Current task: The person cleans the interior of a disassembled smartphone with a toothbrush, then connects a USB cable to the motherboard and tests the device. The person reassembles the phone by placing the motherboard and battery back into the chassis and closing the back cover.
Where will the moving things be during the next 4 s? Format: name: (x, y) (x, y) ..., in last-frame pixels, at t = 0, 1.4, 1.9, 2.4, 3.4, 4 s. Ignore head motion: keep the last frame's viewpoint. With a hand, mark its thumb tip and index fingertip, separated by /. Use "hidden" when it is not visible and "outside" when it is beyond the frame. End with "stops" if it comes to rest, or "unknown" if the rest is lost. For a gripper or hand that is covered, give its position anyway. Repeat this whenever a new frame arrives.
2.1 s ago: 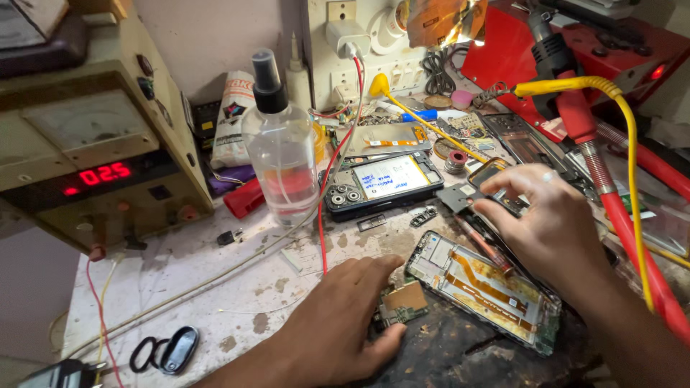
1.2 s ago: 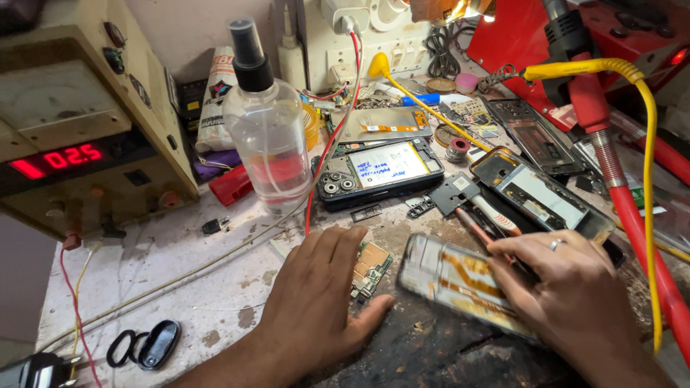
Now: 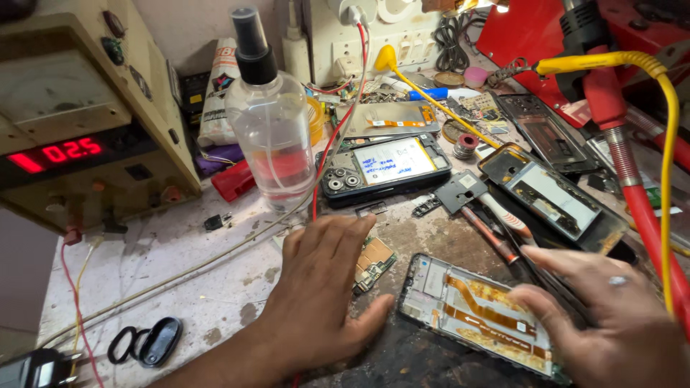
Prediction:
orange and white toothbrush: (512, 221) (622, 340) (556, 278) (481, 282) (501, 275) (490, 289)
left hand: (387, 302)/(368, 215) (416, 331)/(410, 196) (418, 330)/(407, 185) (417, 328)/(415, 200) (416, 323)/(416, 223) (412, 325)/(414, 224)
right hand: (511, 299)/(533, 249) (580, 280)/(581, 264) (552, 290)/(549, 263) (508, 282)/(493, 265) (517, 285)/(514, 266) (512, 311)/(496, 294)

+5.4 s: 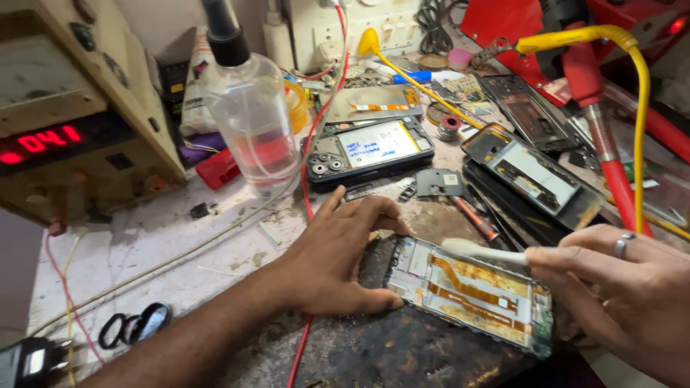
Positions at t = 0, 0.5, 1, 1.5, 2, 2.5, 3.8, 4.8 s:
phone chassis with orange flex cables: (470, 294) (466, 293) (465, 292) (465, 292) (464, 294) (461, 269) (461, 269) (478, 283)
orange and white toothbrush: (523, 259) (611, 323) (619, 386) (550, 228) (515, 221) stops
red USB cable with white plug: (307, 205) (307, 205) (307, 205) (307, 205) (307, 205) (307, 205) (307, 223) (327, 235)
left hand: (394, 303)/(394, 215) (388, 303)/(391, 222) (388, 302)/(391, 224) (385, 304)/(387, 220) (392, 262)/(391, 191) (321, 261)/(272, 262) (235, 144)/(241, 154) (490, 351)/(496, 254)
right hand: (528, 267)/(521, 249) (634, 345)/(622, 323) outside (580, 275)/(570, 244) (515, 346)/(529, 304) (449, 334)/(463, 316) (609, 350)/(621, 334) (546, 322)/(559, 302)

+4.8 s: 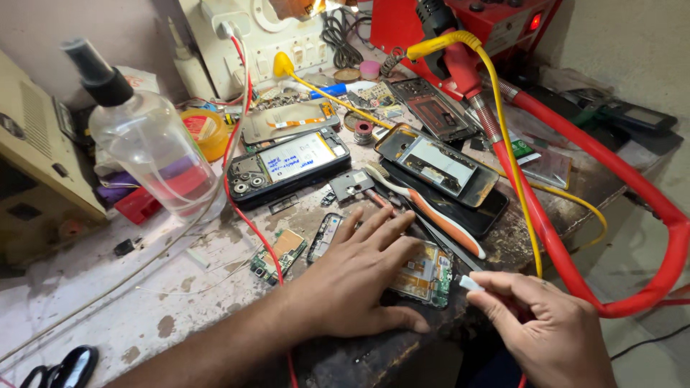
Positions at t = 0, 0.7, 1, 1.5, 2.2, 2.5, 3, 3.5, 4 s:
phone chassis with orange flex cables: (404, 269) (399, 264) (394, 268) (391, 266) (386, 259) stops
left hand: (423, 329)/(418, 240) (424, 318)/(440, 283) (421, 320)/(437, 293) stops
right hand: (476, 294)/(484, 273) (479, 301)/(475, 279) (483, 312)/(482, 295) (475, 307)/(477, 287) (467, 307)/(471, 288) (474, 306)/(480, 291) (479, 319)/(474, 300) (481, 325)/(473, 310) (482, 325)/(473, 308)

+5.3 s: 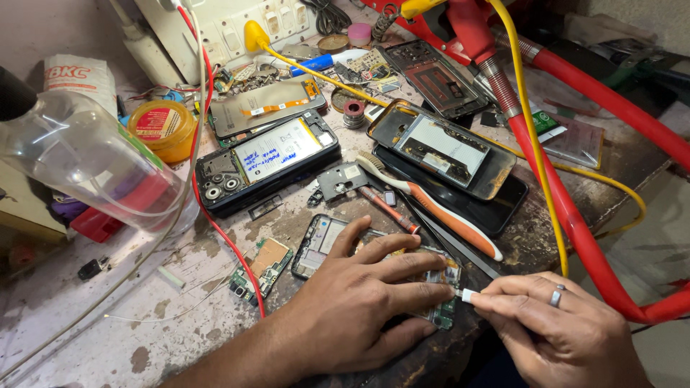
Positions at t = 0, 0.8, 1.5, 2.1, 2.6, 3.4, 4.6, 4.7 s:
phone chassis with orange flex cables: (386, 257) (381, 257) (377, 241) (382, 267) stops
red USB cable with white plug: (245, 261) (257, 265) (272, 258) (293, 349) stops
thin red test lead: hidden outside outside outside outside outside (317, 380) outside
thin yellow test lead: hidden hidden outside outside outside (283, 358) outside outside
left hand: (426, 333)/(450, 295) (429, 327)/(449, 287) (435, 320)/(456, 281) (454, 299)/(481, 242) unknown
right hand: (490, 316)/(479, 299) (485, 299)/(495, 280) (492, 285)/(508, 277) (438, 323)/(445, 305) outside outside/(331, 380) (459, 248)/(478, 231) (448, 264)/(470, 244)

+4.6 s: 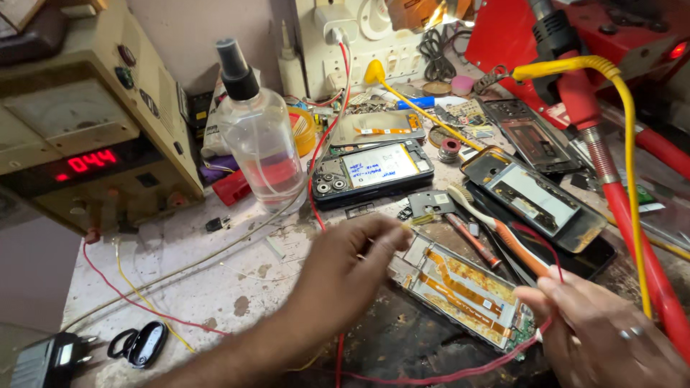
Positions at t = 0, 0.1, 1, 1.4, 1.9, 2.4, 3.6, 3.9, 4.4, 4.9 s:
thin red test lead: (372, 378) (198, 328) (526, 370) (490, 370) outside (493, 371) outside (200, 347) (197, 352) (186, 356)
thin yellow test lead: (183, 343) (171, 340) (150, 362) (145, 359) outside (129, 360) (185, 371) (189, 374) stops
left hand: (401, 237)/(411, 244) (392, 236)/(397, 239) (387, 255)/(383, 249) (369, 257)/(350, 237) (352, 293)/(326, 247) (402, 301)/(393, 290) (482, 384)/(493, 335) outside/(498, 334) outside/(508, 346) outside/(506, 341)
right hand: (530, 295)/(555, 281) (516, 307)/(544, 292) (510, 260)/(513, 245) (492, 243)/(470, 230) (577, 268)/(563, 249) (464, 287)/(453, 268) (543, 352)/(540, 331) (520, 363)/(528, 349) outside/(629, 361) outside/(548, 363)

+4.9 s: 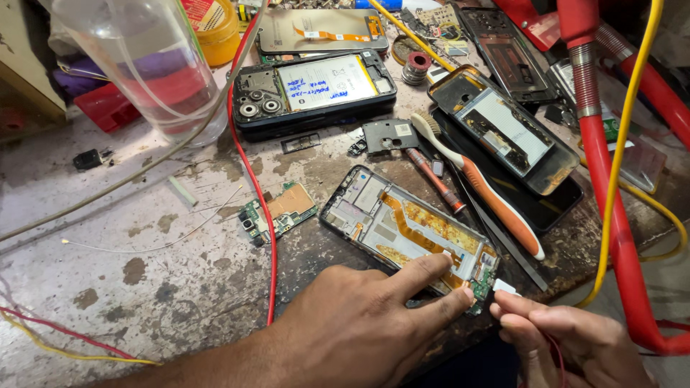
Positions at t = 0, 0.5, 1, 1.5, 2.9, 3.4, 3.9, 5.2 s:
right hand: (501, 325)/(492, 300) (506, 318)/(516, 301) (508, 301)/(533, 293) (497, 303)/(516, 286) (500, 330)/(505, 300) (501, 300)/(539, 290) (495, 301)/(520, 285) (478, 320)/(514, 280)

